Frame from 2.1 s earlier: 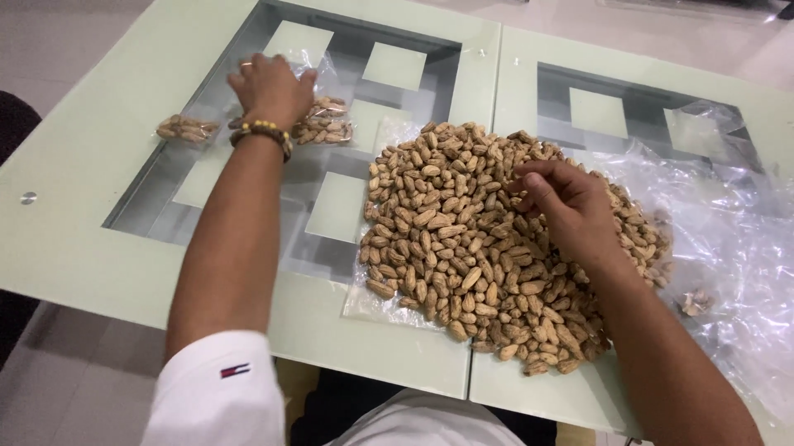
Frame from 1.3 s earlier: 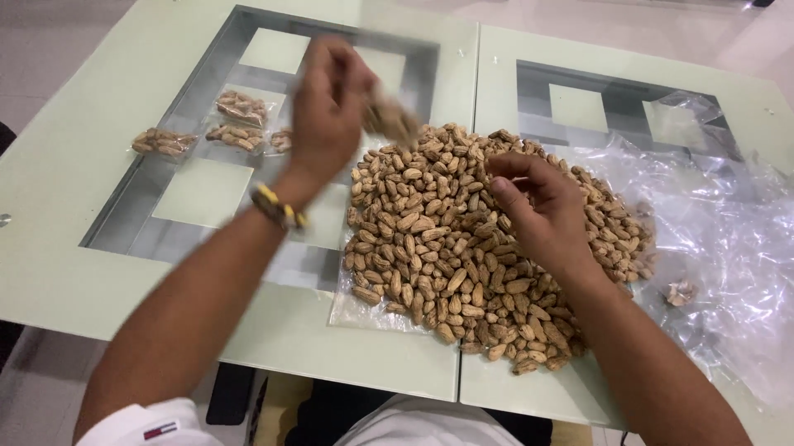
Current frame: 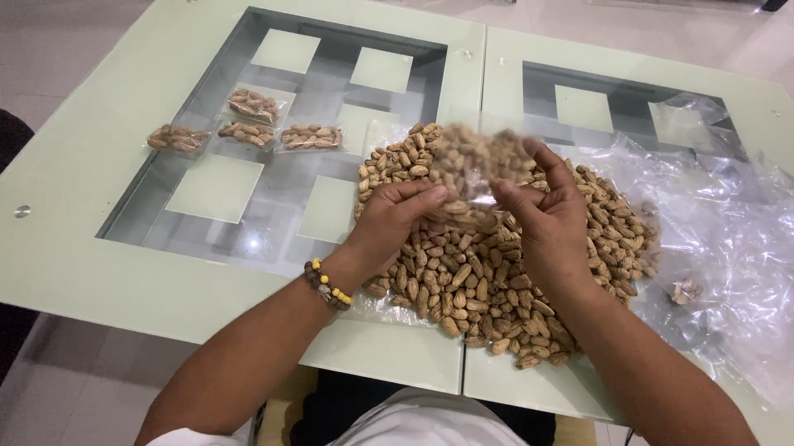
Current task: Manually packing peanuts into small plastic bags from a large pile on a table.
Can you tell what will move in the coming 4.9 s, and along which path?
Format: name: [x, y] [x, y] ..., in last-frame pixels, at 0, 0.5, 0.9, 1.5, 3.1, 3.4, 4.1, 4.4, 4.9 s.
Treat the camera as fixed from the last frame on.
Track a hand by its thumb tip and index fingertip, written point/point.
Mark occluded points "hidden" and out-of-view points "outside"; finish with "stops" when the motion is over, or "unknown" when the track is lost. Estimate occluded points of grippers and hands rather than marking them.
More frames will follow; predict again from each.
small clear packet of peanuts: [471, 198] [458, 196] [477, 214] [475, 209] [318, 104] stops
small clear plastic bag for peanuts: hidden hidden hidden hidden hidden hidden [638, 164] [516, 180] [510, 232]
left hand: [443, 187]/[454, 190] [435, 203]/[414, 138] [467, 246]/[470, 166] [450, 204]/[456, 192] [289, 105]/[290, 94] [341, 98]/[334, 90] [468, 231]/[468, 211] [509, 238]/[517, 254] [467, 225]/[470, 211]
right hand: [501, 190]/[526, 145] [442, 258]/[465, 193] [487, 237]/[483, 192] [491, 219]/[488, 179] [647, 157]/[653, 140] unknown

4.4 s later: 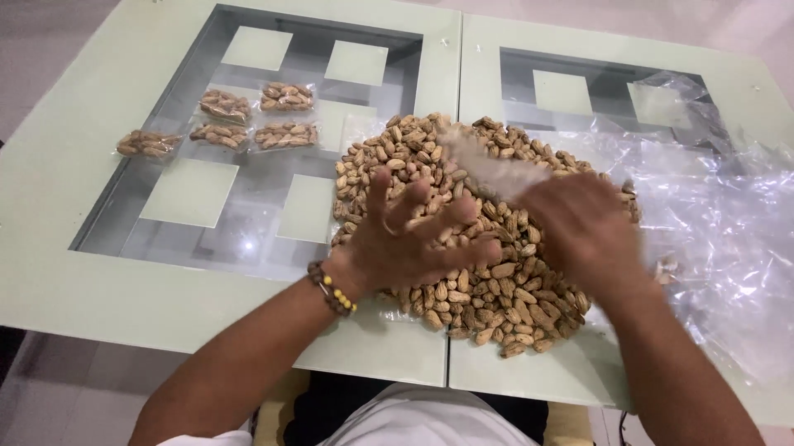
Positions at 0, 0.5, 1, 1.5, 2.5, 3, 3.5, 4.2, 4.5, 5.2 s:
small clear plastic bag for peanuts: [496, 167] [487, 220] [476, 214] [484, 226] [441, 188] [442, 188] [469, 203] [469, 183] [422, 156] [397, 136]
handful of peanuts in shells: hidden hidden hidden hidden hidden [516, 210] [598, 158] [529, 142] hidden hidden
left hand: [487, 226]/[490, 241] [443, 215]/[445, 201] [443, 222]/[443, 166] [451, 249]/[472, 173] [419, 229]/[411, 136] [421, 230]/[414, 138] [446, 243]/[442, 156] [451, 230]/[420, 144] [456, 218]/[360, 113] [405, 190]/[410, 157]
right hand: [557, 222]/[534, 194] [530, 217]/[523, 205] [525, 204]/[529, 224] [547, 193]/[518, 227] [468, 251]/[470, 217] [506, 211]/[499, 195] [615, 118]/[614, 115] [546, 95]/[535, 83] [528, 145]/[517, 137] [497, 178]/[483, 168]

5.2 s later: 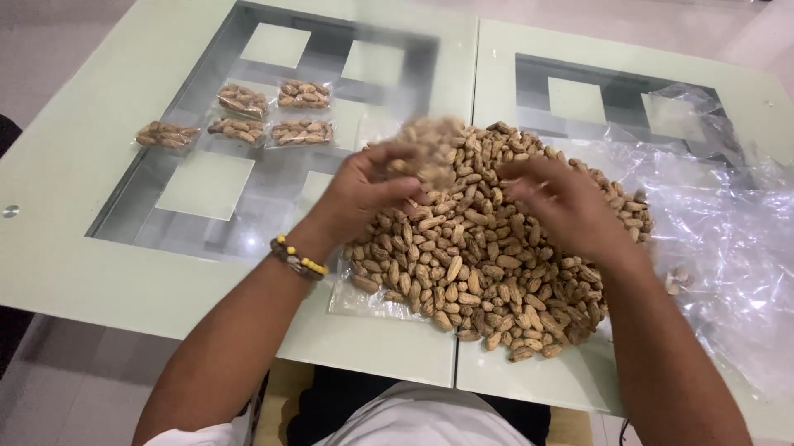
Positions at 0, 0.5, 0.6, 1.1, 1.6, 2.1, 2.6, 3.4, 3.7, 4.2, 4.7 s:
small clear plastic bag for peanuts: [416, 136] [424, 127] [427, 129] [498, 194] [514, 205] [508, 219] [506, 216] [439, 162] [471, 174] [479, 182] [487, 205]
handful of peanuts in shells: hidden hidden [487, 210] [603, 145] [624, 139] [621, 172] [477, 248] hidden hidden hidden hidden
left hand: [420, 190]/[426, 157] [415, 187]/[417, 157] [418, 195]/[423, 163] [446, 250]/[459, 231] [449, 264]/[468, 242] [446, 272]/[477, 241] [448, 276]/[477, 241] [451, 228]/[460, 179] [457, 217]/[469, 193] [455, 204]/[465, 191] [454, 208]/[466, 205]
right hand: [512, 182]/[498, 171] [470, 225]/[467, 218] [482, 213]/[476, 205] [608, 126]/[598, 120] [594, 153]/[577, 163] [592, 203]/[562, 183] [568, 186]/[549, 164] [565, 121]/[565, 89] [475, 208]/[470, 200] [483, 204]/[481, 191] [483, 228]/[479, 215]

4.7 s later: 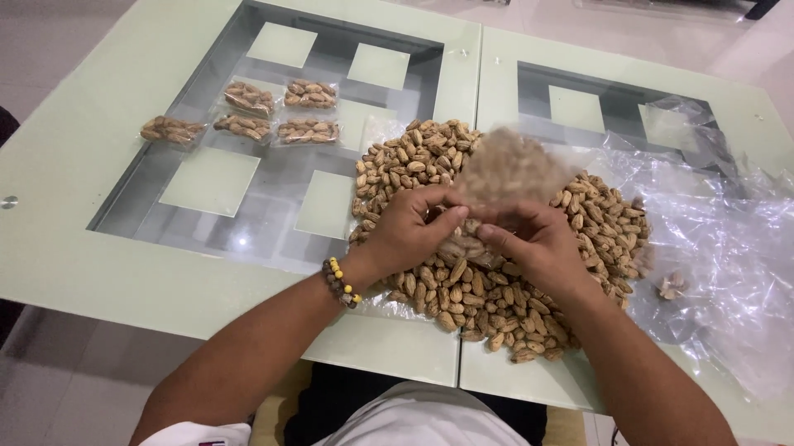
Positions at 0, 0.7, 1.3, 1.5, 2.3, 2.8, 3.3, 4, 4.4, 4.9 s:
small clear plastic bag for peanuts: [490, 208] [481, 206] [482, 203] [479, 215] [367, 97] [369, 97] stops
left hand: [458, 211]/[470, 208] [455, 210]/[460, 200] [455, 208]/[455, 208] [456, 206]/[456, 202] [352, 96]/[353, 88] [349, 92]/[347, 98] [400, 91]/[391, 78] [540, 370]/[581, 346] [531, 329]/[535, 292] [532, 352]/[568, 342]
right hand: [485, 230]/[481, 218] [488, 238]/[480, 218] [496, 218]/[485, 206] [489, 219]/[488, 206] [499, 207]/[491, 198] [484, 225]/[478, 213] [627, 163]/[631, 186] [636, 221]/[659, 198] [698, 190]/[693, 175] [669, 148]/[678, 145]

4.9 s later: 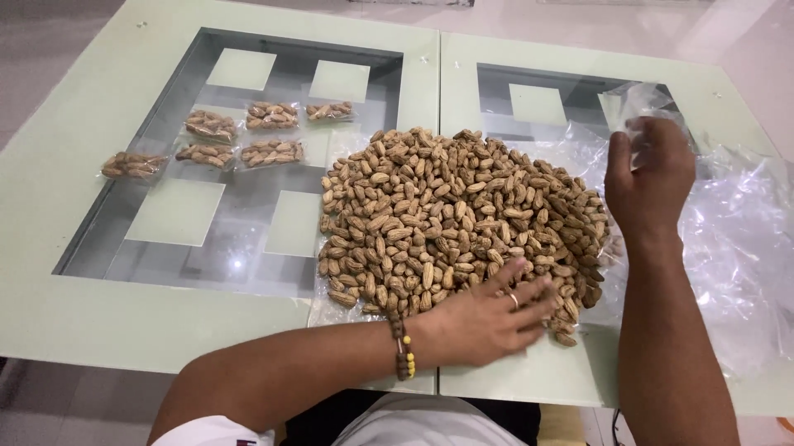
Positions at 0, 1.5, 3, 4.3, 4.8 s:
small clear plastic bag for peanuts: [635, 139] [523, 177] [474, 202] [446, 223] [435, 236]
left hand: [509, 349]/[545, 335] [468, 228]/[469, 184] [427, 226]/[430, 235] [444, 206]/[426, 231] [425, 186]/[416, 221]
right hand: [623, 134]/[631, 131] [567, 156]/[549, 153] [531, 168]/[528, 181] [493, 187]/[499, 194] [481, 224]/[457, 208]

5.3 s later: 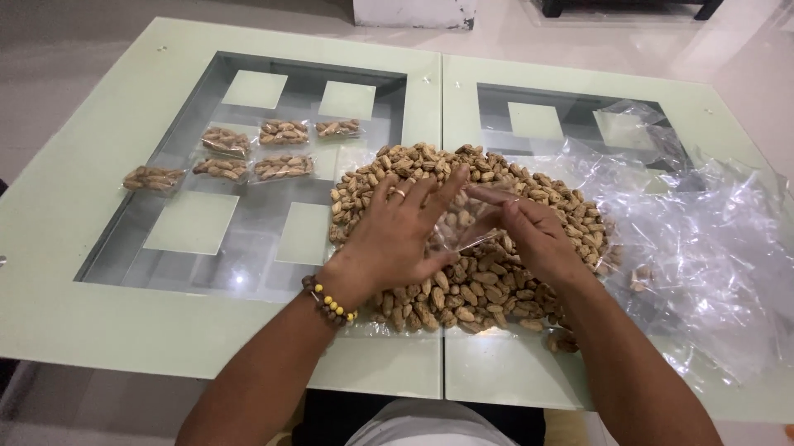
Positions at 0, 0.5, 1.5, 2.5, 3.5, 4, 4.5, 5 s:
small clear plastic bag for peanuts: [457, 223] [432, 181] [434, 192] [477, 225] [400, 164] [335, 130] [450, 205] [463, 206]
handful of peanuts in shells: hidden hidden [462, 232] [537, 211] hidden hidden hidden hidden
handful of peanuts in shells: hidden hidden hidden hidden hidden [459, 241] [532, 207] [572, 199]
left hand: [460, 261]/[467, 171] [412, 216]/[399, 147] [419, 230]/[409, 162] [449, 269]/[457, 187] [439, 208]/[363, 127] [351, 155]/[366, 143] [451, 255]/[416, 167] [453, 254]/[418, 158]
right hand: [511, 202]/[471, 190] [513, 196]/[498, 184] [454, 232]/[456, 223] [554, 183]/[530, 192] [530, 185]/[517, 180] [445, 257]/[441, 231] [530, 182]/[521, 189] [571, 163]/[567, 173]

